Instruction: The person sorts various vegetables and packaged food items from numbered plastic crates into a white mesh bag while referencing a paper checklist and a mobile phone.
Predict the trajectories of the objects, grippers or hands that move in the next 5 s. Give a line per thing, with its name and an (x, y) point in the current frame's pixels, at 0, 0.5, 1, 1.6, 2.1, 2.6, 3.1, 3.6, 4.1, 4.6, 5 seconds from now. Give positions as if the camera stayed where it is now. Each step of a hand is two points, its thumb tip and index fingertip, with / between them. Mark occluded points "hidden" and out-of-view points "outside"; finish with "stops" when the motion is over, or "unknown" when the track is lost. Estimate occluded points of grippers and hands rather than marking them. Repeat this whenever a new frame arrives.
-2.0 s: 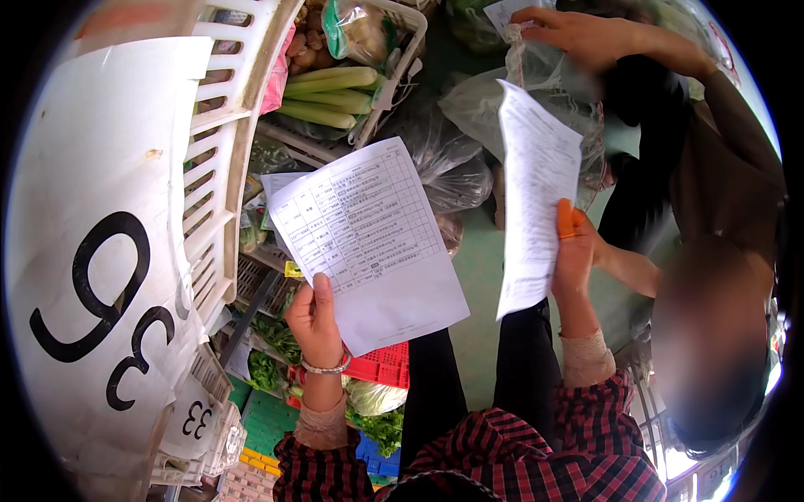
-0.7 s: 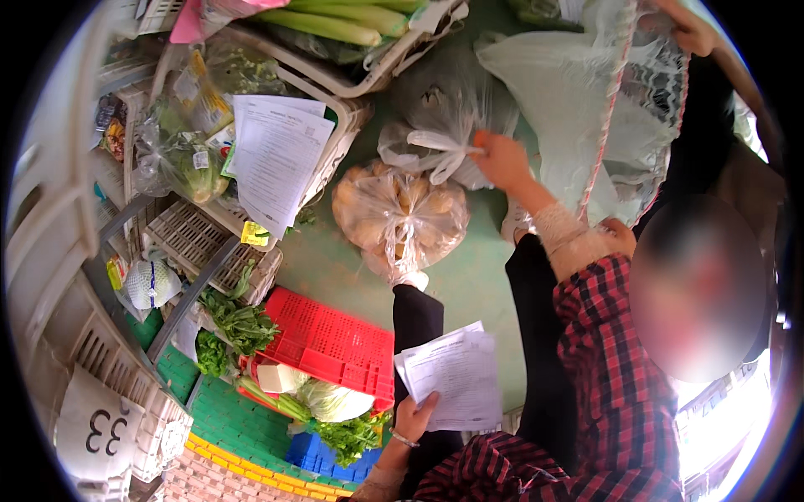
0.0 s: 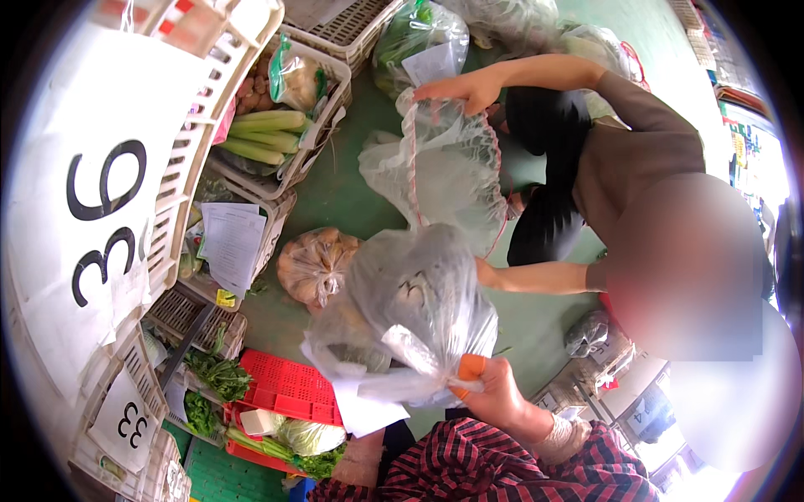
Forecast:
paper checklist: (368, 409) (455, 256) (416, 354) (403, 367) (407, 373) (366, 337) (241, 235) (245, 212) (439, 274) (325, 216) (340, 233)
white mesh bag with red trim: (437, 169) (437, 169) (437, 169) (437, 169) (437, 169) (437, 169) (437, 169) (437, 169) (437, 169) (369, 160) (434, 160)
knotted clear bag of dark produce: (408, 307) (440, 161) (404, 165) stops
clear bag of potatoes: (317, 266) (317, 266) (317, 266) (323, 273) (311, 289) (272, 295) (272, 295) (272, 295) hidden hidden hidden
pink detergent bag: (225, 122) (225, 122) (225, 122) (225, 122) (225, 122) (225, 122) (209, 106) (259, 202) (499, 204) (375, 238) (375, 238)
bunch of celery: (266, 136) (266, 136) (266, 136) (266, 136) (266, 136) (266, 136) (266, 136) (266, 136) (266, 136) (266, 136) (261, 154)
left hand: (364, 360)/(377, 346) (441, 269)/(448, 263) (403, 364)/(398, 355) (391, 381)/(392, 373) (396, 379)/(396, 370) (356, 348)/(353, 341) (252, 235)/(254, 224) (247, 215)/(241, 204) (416, 256)/(426, 244) (290, 201)/(293, 198) (321, 230)/(322, 223)
right hand: (447, 383)/(461, 384) (489, 192)/(486, 185) (443, 168)/(446, 153) (349, 257)/(340, 246) (319, 325)/(312, 311) (262, 261)/(267, 240) (197, 154)/(199, 120) (297, 134)/(305, 123) (579, 245)/(573, 229) (350, 167)/(352, 133) (244, 164)/(244, 125)

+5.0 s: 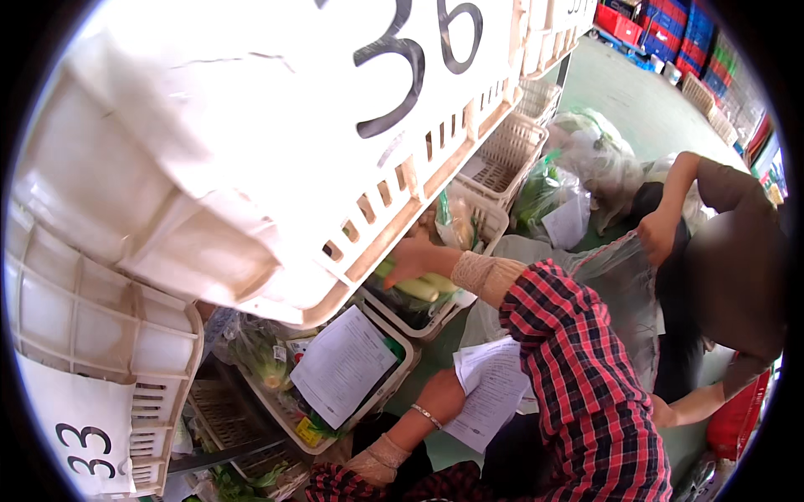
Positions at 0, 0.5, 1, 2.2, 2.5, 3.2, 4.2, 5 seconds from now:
paper checklist: (490, 392) (492, 385) (482, 340) (465, 412) (484, 399) (474, 388) (465, 401) (452, 403)
white mesh bag with red trim: (603, 301) (586, 316) (600, 322) (590, 325) (620, 326) (607, 311) (564, 331) (588, 328)
bunch of celery: (415, 281) (548, 247) (542, 291) (553, 370) (594, 363) stops
net bag of brown mushrooms: (414, 209) (414, 209) (414, 209) (414, 209) (414, 209) (406, 227) (558, 388) (558, 388)
clear bag of leafy greens: hidden (441, 280) (441, 280) (441, 280) (441, 280) (441, 280) (468, 240) (606, 356)
plastic-wrapped cucumbers: hidden hidden hidden (396, 272) (396, 272) (396, 272) (396, 272) (378, 281)
left hand: (467, 385)/(469, 378) (466, 352)/(475, 346) (451, 316)/(449, 315) (434, 388)/(433, 385) (449, 375)/(454, 369) (444, 368)/(443, 366) (438, 382)/(439, 379) (422, 385)/(428, 381)
right hand: (393, 286)/(398, 245) (613, 362)/(637, 315) (611, 400)/(618, 372) (508, 391)/(504, 393) (456, 217)/(469, 199) (420, 259)/(410, 200) (483, 239)/(483, 222) (371, 284)/(388, 281)

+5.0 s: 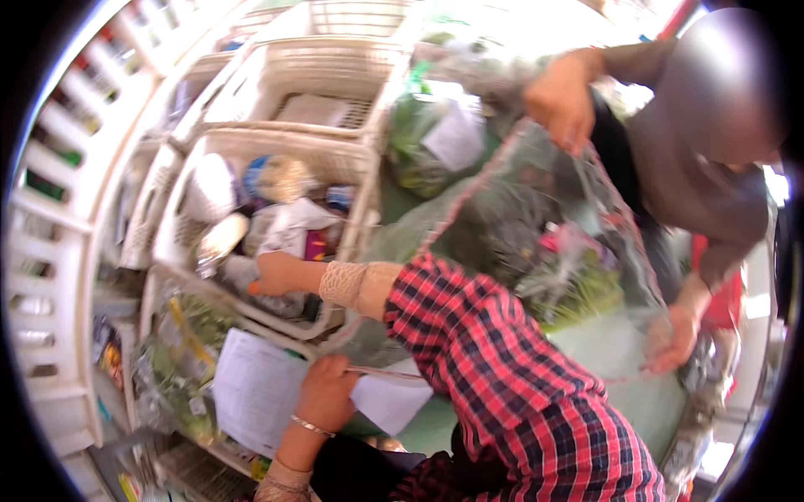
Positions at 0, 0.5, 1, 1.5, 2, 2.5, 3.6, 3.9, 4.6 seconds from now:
paper checklist: (392, 397) (386, 369) (385, 382) (386, 359) (396, 361) (389, 360) (390, 359) (404, 365) (394, 367)
white mesh bag with red trim: (528, 257) (508, 272) (506, 267) (462, 284) (484, 275) (502, 303) (500, 284) (543, 253) (487, 265)
plastic-wrapped cucumbers: (261, 284) (585, 263) (525, 242) (525, 242) (525, 242) (525, 242) hidden hidden hidden
small clear packet of pale food: (221, 241) (221, 241) (239, 235) (429, 315) (432, 322) (435, 328) hidden hidden hidden
green and white food packet: (304, 287) (304, 287) (304, 287) (304, 287) (327, 289) (374, 194) hidden hidden (413, 297)
white and purple printed packet: (295, 230) (295, 230) (295, 230) (295, 230) (295, 230) (295, 230) (477, 240) (472, 253) (462, 275)
left hand: (349, 389)/(354, 381) (339, 356)/(341, 352) (356, 363)/(361, 351) (341, 366)/(348, 352) (351, 364)/(357, 350) (341, 358)/(348, 347) (348, 356)/(352, 343) (357, 365)/(364, 350) (349, 366)/(357, 351)
right hand: (251, 292)/(272, 278) (675, 281)/(672, 240) (240, 251)/(223, 235) (419, 271)/(364, 218) (339, 275)/(324, 270) (482, 173)/(462, 144) (561, 260)/(522, 217) (286, 205)/(286, 154) (333, 215)/(328, 188)

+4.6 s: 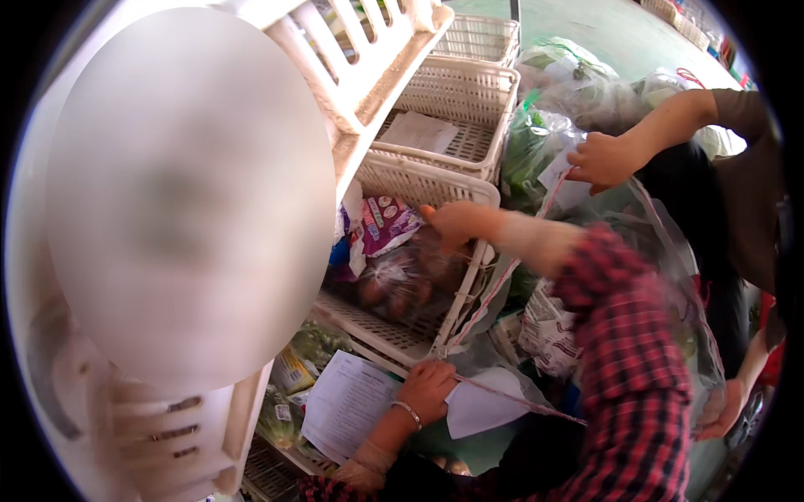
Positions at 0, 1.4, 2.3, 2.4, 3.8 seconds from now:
paper checklist: (485, 402) (481, 401) (464, 411) (462, 414) (481, 406)
white mesh bag with red trim: (584, 314) (574, 318) (603, 322) (607, 322) (600, 326)
dark sauce bottle: (437, 223) (575, 222) (616, 331) (616, 331) hidden
purple food packet: (387, 223) hidden (379, 223) (379, 223) (678, 297)
melon in white foam net: (348, 211) hidden hidden hidden (366, 237)
right hand: (445, 251)/(439, 222) (562, 225)/(553, 172) (383, 238)/(405, 202) (382, 238)/(402, 205) (430, 184)/(413, 161)

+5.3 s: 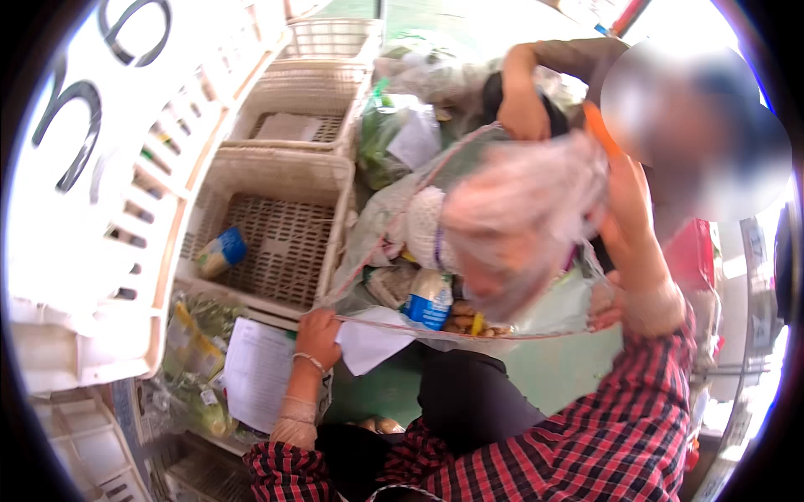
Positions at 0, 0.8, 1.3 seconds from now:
white mesh bag with red trim: (465, 257) (422, 250) (447, 250)
clear bag of sweet potatoes: (518, 226) (517, 275) hidden
noodle pack with blue label: (221, 252) (222, 256) (304, 214)
right hand: (592, 128)/(570, 116) (237, 262)/(233, 237) (306, 245)/(299, 194)

